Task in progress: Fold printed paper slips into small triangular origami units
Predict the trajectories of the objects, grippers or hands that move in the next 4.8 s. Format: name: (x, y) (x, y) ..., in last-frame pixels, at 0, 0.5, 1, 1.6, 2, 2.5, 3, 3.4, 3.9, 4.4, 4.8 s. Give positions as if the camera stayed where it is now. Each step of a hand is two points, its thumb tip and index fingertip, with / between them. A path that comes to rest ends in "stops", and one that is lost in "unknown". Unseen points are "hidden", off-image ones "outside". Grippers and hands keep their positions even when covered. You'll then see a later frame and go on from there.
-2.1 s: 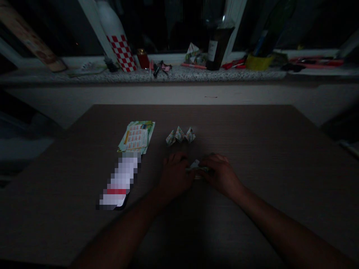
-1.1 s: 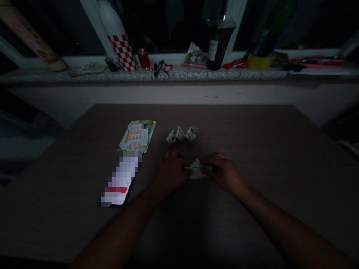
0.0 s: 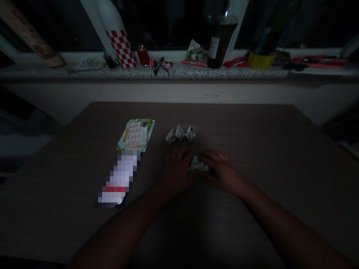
folded printed paper triangle: (197, 165) (198, 166) (200, 168) (195, 162) (194, 161) (195, 165) (197, 166) (202, 163) (204, 162) (202, 165) (203, 166)
left hand: (198, 171)/(194, 157) (196, 171)/(196, 156) (201, 171)/(198, 165) (197, 162)/(197, 162) (196, 161)/(196, 161) (198, 165)/(197, 165) (199, 167)/(199, 165) (193, 161)/(187, 159) (194, 161)/(195, 162) (194, 162)/(192, 170) (194, 163)/(187, 174)
right hand: (202, 173)/(196, 159) (204, 171)/(195, 154) (202, 165)/(200, 154) (206, 160)/(206, 160) (205, 161)/(201, 161) (204, 164)/(212, 176) (202, 165)/(201, 166) (201, 163)/(200, 163) (202, 162)/(201, 162) (200, 163)/(199, 165) (201, 164)/(200, 166)

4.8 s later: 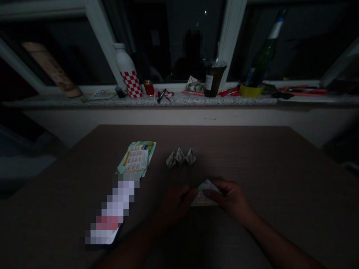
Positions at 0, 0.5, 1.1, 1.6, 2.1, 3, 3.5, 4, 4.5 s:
folded printed paper triangle: (206, 194) (204, 192) (206, 205) (201, 199) (199, 199) (199, 196) (200, 194) stops
left hand: (197, 191)/(189, 204) (193, 188)/(189, 202) (194, 195)/(190, 206) (177, 193)/(186, 187) (192, 210)/(193, 198) (194, 210)/(197, 209) (196, 202)/(200, 203) (197, 196)/(198, 196) (197, 194)/(199, 196)
right hand: (204, 193)/(202, 194) (206, 190)/(203, 189) (211, 195)/(204, 190) (206, 188)/(200, 177) (211, 213)/(206, 206) (210, 211)/(202, 208) (207, 205)/(198, 199) (206, 198)/(199, 196) (207, 197)/(198, 194)

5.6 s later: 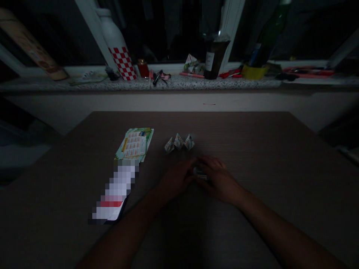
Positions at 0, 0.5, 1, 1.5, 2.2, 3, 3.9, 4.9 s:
left hand: (195, 177)/(197, 160) (197, 181)/(201, 167) (197, 181)/(201, 169) (199, 176)/(202, 177) (199, 178)/(203, 177) (198, 178)/(198, 178) (201, 183)/(201, 180) (204, 186)/(195, 181)
right hand: (199, 180)/(194, 163) (200, 181)/(195, 164) (200, 181)/(200, 168) (204, 176)/(213, 168) (206, 173)/(210, 167) (203, 185)/(203, 173) (205, 180)/(203, 172) (202, 181)/(200, 173)

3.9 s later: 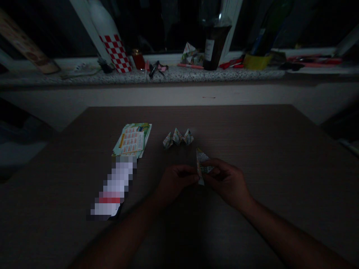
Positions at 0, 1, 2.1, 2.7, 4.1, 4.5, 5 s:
folded printed paper triangle: (202, 166) (200, 167) (199, 172) (197, 177) (201, 170) (198, 168) (193, 170)
left hand: (200, 178)/(199, 176) (203, 182)/(194, 176) (196, 171)/(196, 172) (187, 177)/(188, 171) (191, 175)/(189, 176) (191, 173)/(186, 164) (200, 178)/(198, 178)
right hand: (204, 175)/(201, 167) (201, 176)/(199, 168) (199, 180)/(195, 159) (204, 186)/(190, 170) (210, 175)/(206, 155) (210, 169)/(211, 150) (205, 172)/(206, 155)

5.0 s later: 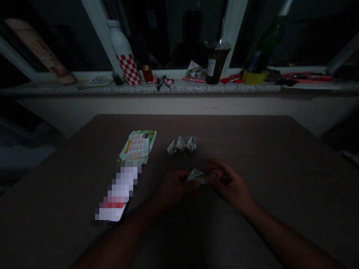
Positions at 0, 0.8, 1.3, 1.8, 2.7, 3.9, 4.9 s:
folded printed paper triangle: (197, 176) (199, 177) (197, 178) (197, 180) (196, 186) (200, 199) (194, 178)
left hand: (204, 185)/(201, 184) (203, 184)/(203, 182) (202, 182)/(202, 185) (202, 184)/(202, 189) (204, 190)/(204, 194) (207, 181)/(205, 189) (189, 167)/(189, 172)
right hand: (209, 179)/(209, 162) (209, 179)/(206, 191) (213, 177)/(210, 170) (210, 183)/(205, 178) (213, 180)/(220, 204) (207, 182)/(211, 197) (204, 185)/(204, 187)

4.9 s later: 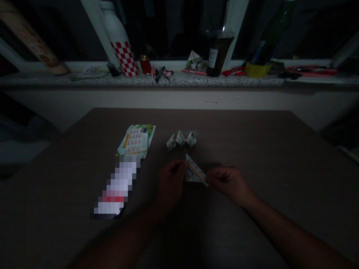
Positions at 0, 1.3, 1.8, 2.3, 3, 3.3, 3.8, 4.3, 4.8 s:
folded printed paper triangle: (194, 172) (200, 176) (196, 188) (194, 190) (188, 194) (192, 185) (203, 191) (204, 194) (206, 188)
left hand: (188, 161)/(189, 167) (202, 178)/(205, 180) (204, 176)/(205, 183) (203, 176)/(204, 185) (202, 184)/(204, 190) (202, 192)/(202, 182) (206, 184)/(206, 191) (210, 185)/(206, 194) (207, 185)/(205, 187)
right hand: (204, 179)/(204, 181) (215, 172)/(211, 175) (208, 178)/(205, 180) (207, 180)/(203, 179) (212, 194)/(203, 191) (211, 190)/(205, 189) (208, 180)/(208, 182) (209, 178)/(218, 192) (215, 177)/(218, 190)

